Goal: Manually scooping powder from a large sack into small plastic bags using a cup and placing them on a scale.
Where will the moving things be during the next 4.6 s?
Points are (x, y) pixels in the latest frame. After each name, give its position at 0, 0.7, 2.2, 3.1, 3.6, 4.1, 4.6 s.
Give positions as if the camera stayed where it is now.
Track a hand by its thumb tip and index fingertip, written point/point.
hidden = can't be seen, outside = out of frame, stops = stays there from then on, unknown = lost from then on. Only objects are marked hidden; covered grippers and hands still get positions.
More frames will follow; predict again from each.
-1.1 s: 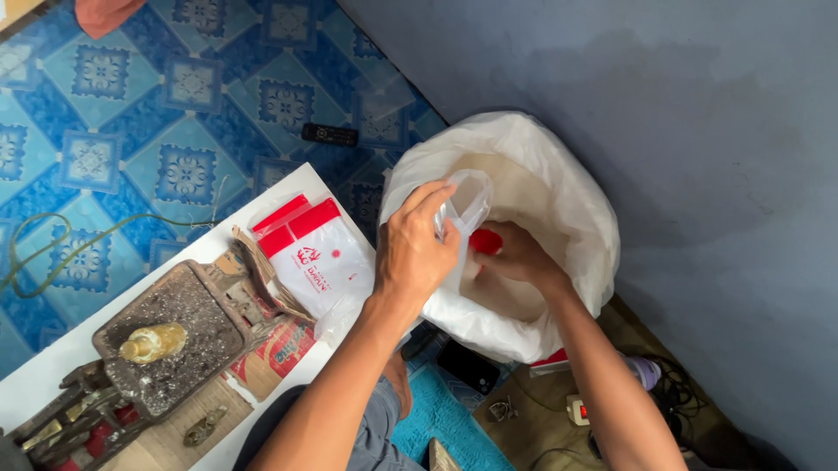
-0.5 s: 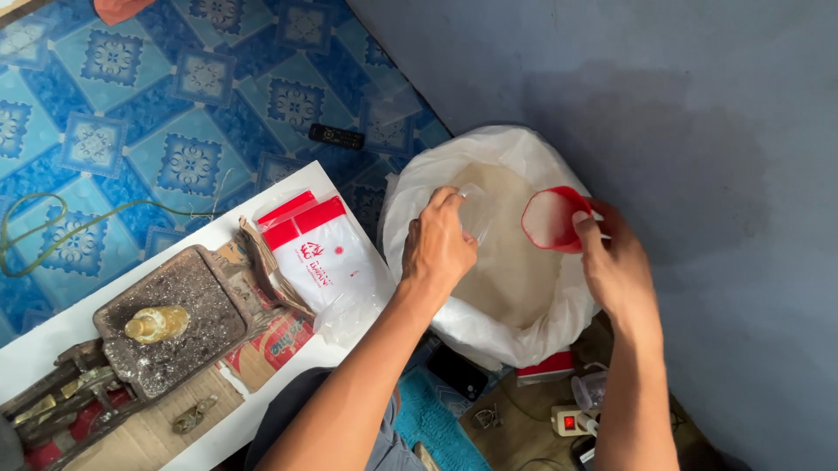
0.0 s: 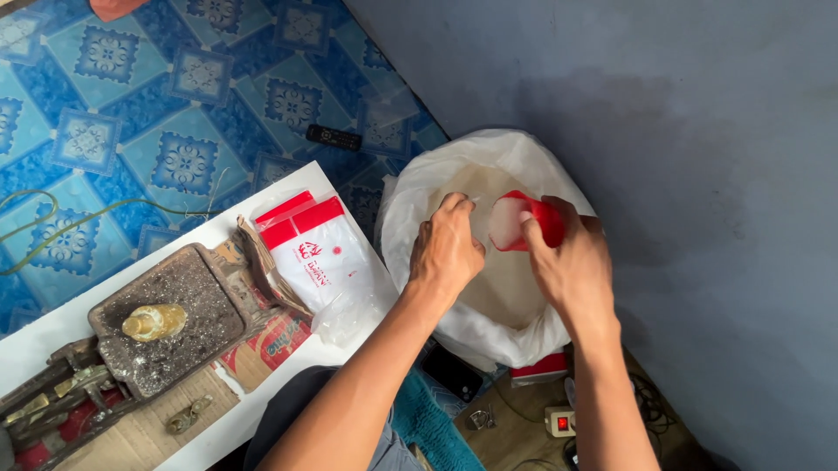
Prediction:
red plastic cup: (526, 222) (517, 220) (520, 206) (532, 243) (506, 264) (528, 256) (510, 222)
left hand: (470, 242)/(472, 209) (478, 245)/(481, 204) (483, 240)/(485, 204) (466, 243)/(468, 209) (458, 250)/(458, 223) (462, 252)/(469, 218) (469, 253)/(475, 215)
right hand: (524, 210)/(547, 202) (502, 210)/(541, 198) (485, 213)/(537, 180) (520, 267)/(535, 215) (501, 295)/(500, 245) (520, 284)/(528, 224) (501, 246)/(504, 223)

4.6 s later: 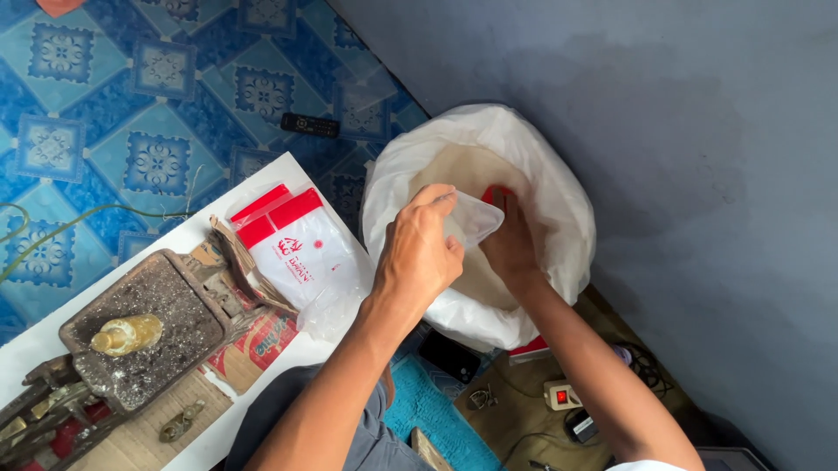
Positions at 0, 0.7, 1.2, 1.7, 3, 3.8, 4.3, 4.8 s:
red plastic cup: (495, 201) (486, 248) (533, 216) (498, 203) (477, 193) (515, 200) (478, 241) (485, 250)
small clear plastic bag: (470, 221) (459, 212) (456, 213) (457, 213) (449, 208) (463, 210) stops
left hand: (448, 240)/(453, 200) (442, 233)/(438, 189) (444, 235)/(437, 191) (455, 238)/(445, 193) (453, 216)/(465, 202) (453, 232)/(445, 186) (453, 230)/(447, 183) (456, 226)/(447, 176)
right hand: (487, 228)/(489, 204) (492, 248)/(491, 225) (556, 205)/(559, 189) (489, 192)/(516, 182) (451, 209)/(492, 179) (506, 210)/(522, 180) (477, 265)/(473, 229) (498, 243)/(491, 233)

